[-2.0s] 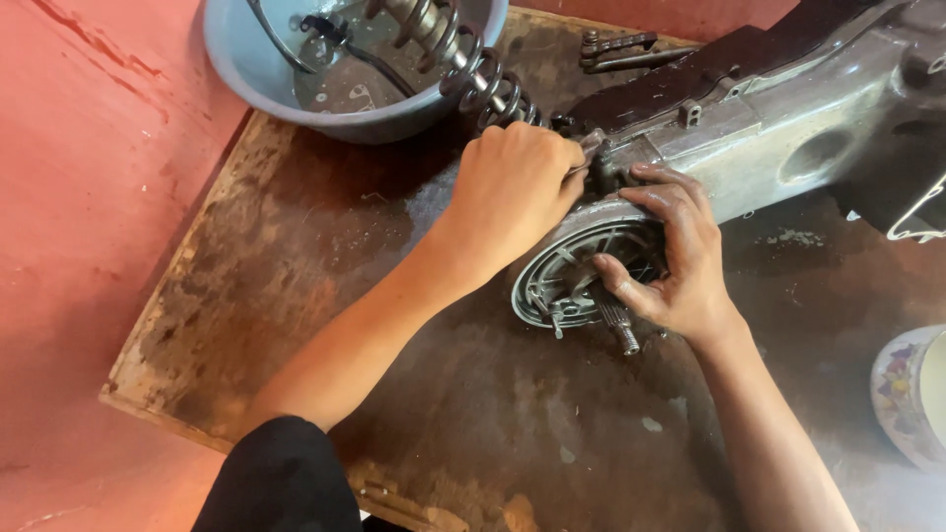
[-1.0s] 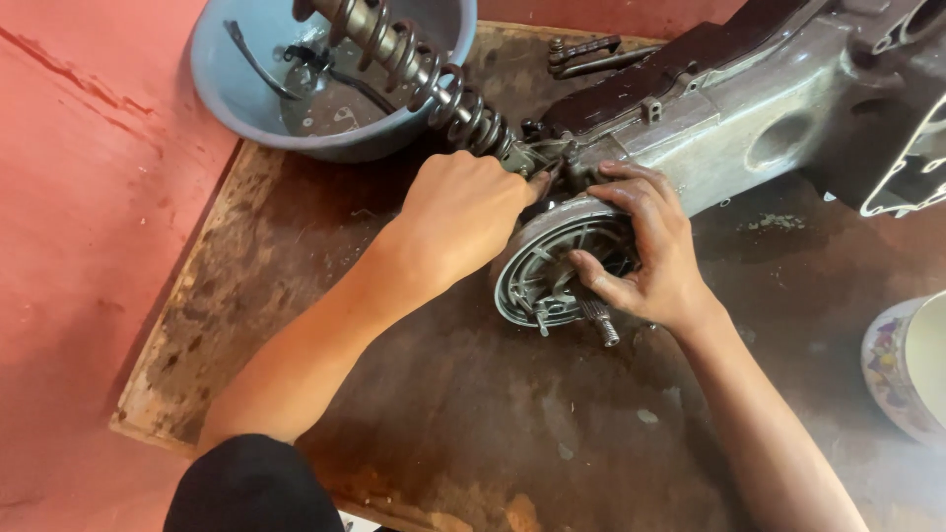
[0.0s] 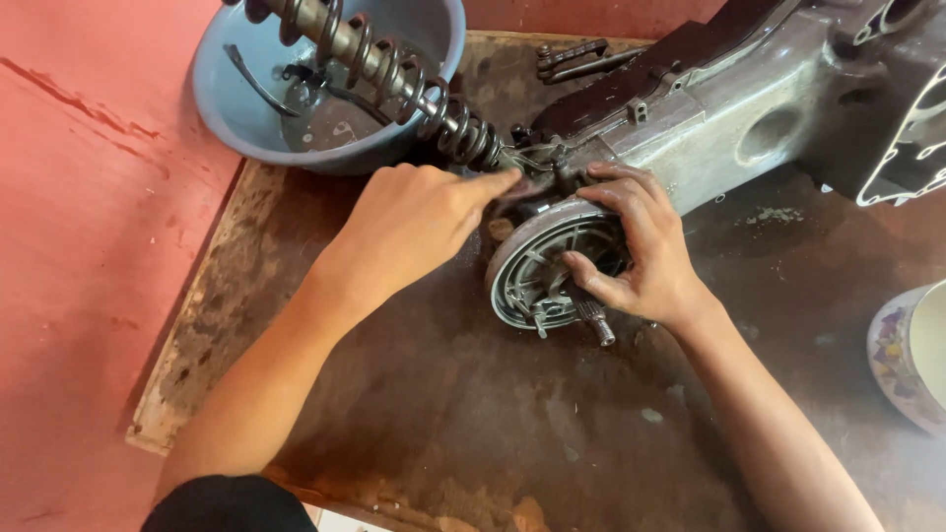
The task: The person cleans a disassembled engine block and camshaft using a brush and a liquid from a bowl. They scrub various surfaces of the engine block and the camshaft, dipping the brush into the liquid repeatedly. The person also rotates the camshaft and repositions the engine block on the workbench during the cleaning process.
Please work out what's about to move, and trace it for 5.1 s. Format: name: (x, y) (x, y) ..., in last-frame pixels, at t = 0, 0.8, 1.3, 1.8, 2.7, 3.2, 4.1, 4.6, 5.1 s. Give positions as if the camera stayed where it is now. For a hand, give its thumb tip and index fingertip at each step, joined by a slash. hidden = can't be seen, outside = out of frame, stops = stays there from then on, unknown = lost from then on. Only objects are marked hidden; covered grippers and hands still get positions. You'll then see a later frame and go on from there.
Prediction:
metal engine block with attached shock absorber: (704, 130) (709, 128) (717, 127) (735, 138) (743, 138) (739, 142) (742, 135) stops
small folded piece of sandpaper: (520, 183) (552, 145) (589, 139) (559, 142) (570, 133) (585, 129) (590, 128) (593, 141) (591, 139)
left hand: (470, 201)/(511, 173) (516, 175)/(515, 181) (552, 127)/(569, 120) (526, 135)/(551, 131) (535, 138)/(540, 138) (546, 130)/(555, 128) (541, 134)/(541, 128) (556, 146)/(579, 144) (553, 134)/(559, 122)

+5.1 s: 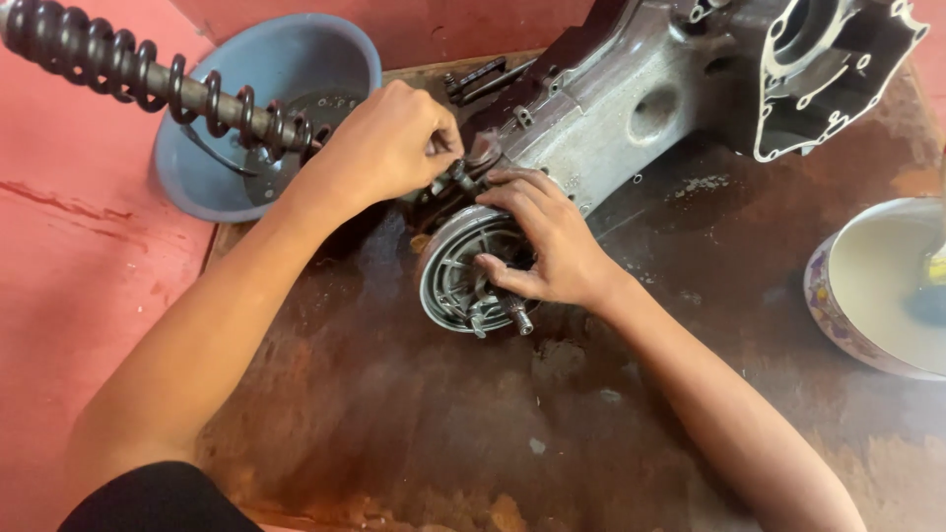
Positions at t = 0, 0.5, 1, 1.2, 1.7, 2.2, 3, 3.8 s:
small folded piece of sandpaper: (480, 152) (459, 141) (467, 148) (460, 154) (472, 153) (468, 153) (464, 153) (446, 141)
left hand: (445, 154)/(449, 143) (436, 159)/(453, 147) (441, 154)/(460, 150) (435, 162)/(455, 154) (467, 155)/(475, 146) (442, 156)/(462, 151) (429, 166)/(443, 163) (420, 163)/(420, 153)

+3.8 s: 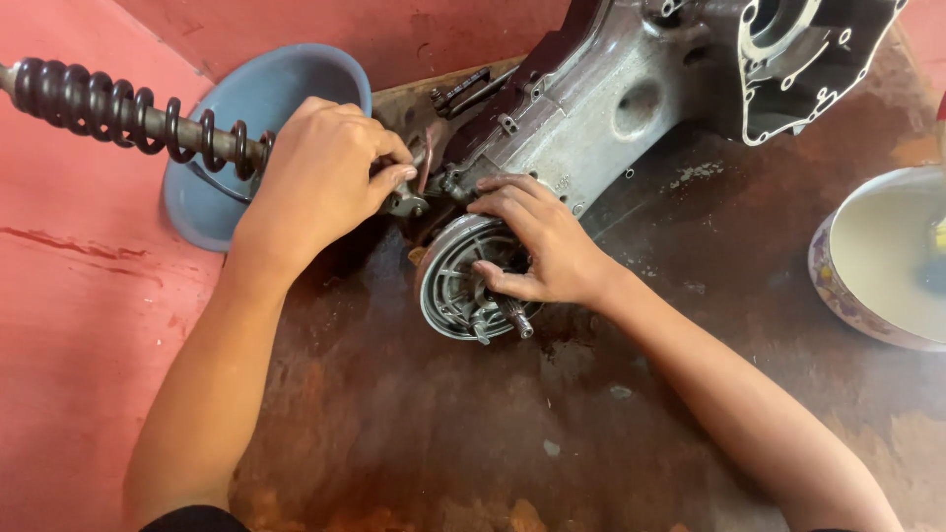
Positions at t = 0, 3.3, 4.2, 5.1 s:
metal engine block with attached shock absorber: (579, 123) (302, 214) (267, 211) (309, 191)
small folded piece of sandpaper: (427, 152) (746, 182) (308, 204) hidden
left hand: (404, 176)/(403, 165) (140, 178)/(164, 162) (129, 179)/(165, 171) (151, 174)/(192, 161)
right hand: (480, 267)/(474, 207) (722, 193)/(730, 133) (316, 244)/(294, 181) (301, 196)/(298, 166)

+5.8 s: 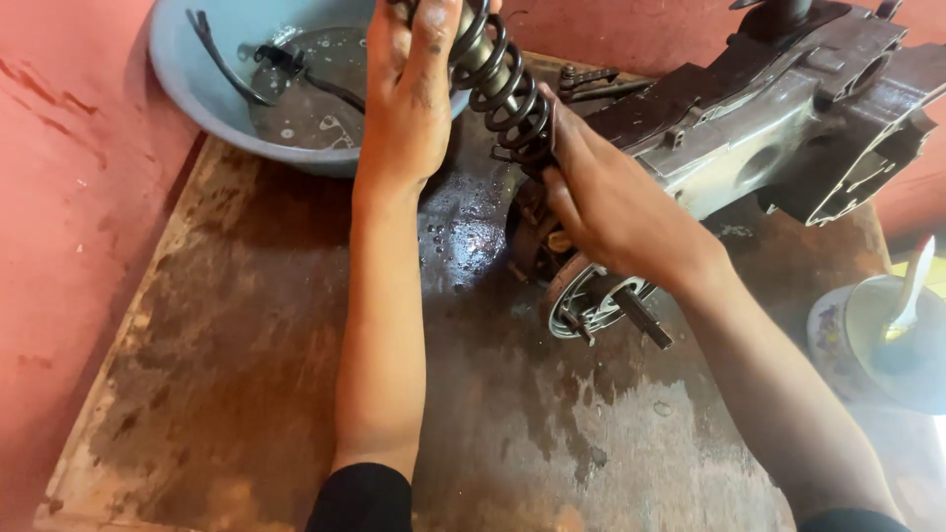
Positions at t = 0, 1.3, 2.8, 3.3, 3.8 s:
small folded piece of sandpaper: (548, 106) hidden hidden (594, 96) (572, 123)
left hand: outside/(465, 1) (438, 8)/(462, 11) (423, 5)/(452, 15) outside/(469, 21) (416, 6)/(467, 17)
right hand: (556, 174)/(543, 98) (601, 195)/(564, 117) (559, 160)/(554, 84) (597, 183)/(580, 104) (611, 209)/(564, 133)

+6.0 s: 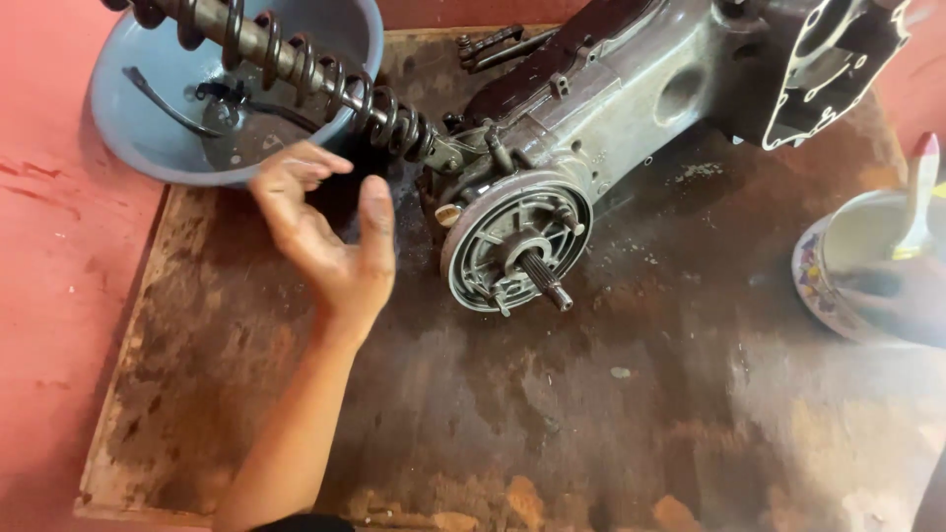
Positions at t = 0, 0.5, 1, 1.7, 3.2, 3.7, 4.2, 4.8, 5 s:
small folded piece of sandpaper: hidden (924, 285) (880, 301) stops
wooden paintbrush with red tip: (918, 207) (918, 207) (918, 207) outside outside (756, 66) (767, 91) (781, 121) (789, 30)
left hand: (379, 181)/(325, 178) (454, 283)/(429, 256) (461, 285)/(446, 250) (458, 279)/(445, 253) (454, 281)/(438, 249) (455, 284)/(439, 250) (459, 290)/(443, 249) stops

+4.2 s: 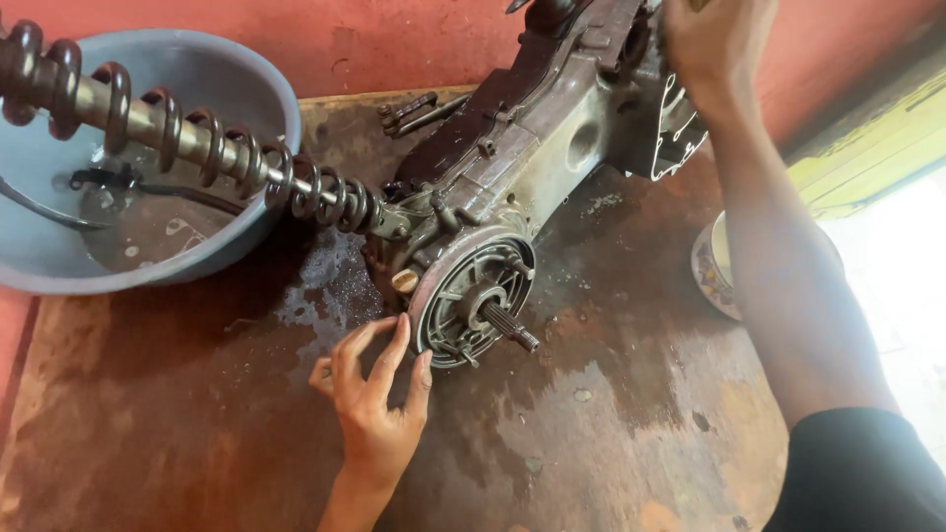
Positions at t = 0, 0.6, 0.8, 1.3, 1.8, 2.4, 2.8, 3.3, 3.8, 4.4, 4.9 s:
metal engine block with attached shock absorber: (537, 152) (538, 157) (536, 154) (535, 154) (547, 160) (550, 160) (545, 159) (549, 158) (549, 152) (558, 154) (559, 156)
wooden paintbrush with red tip: (644, 138) (659, 160) (653, 93) (690, 117) (644, 142) (664, 97) (609, 107) (649, 147) (624, 162) (656, 164) (597, 247)

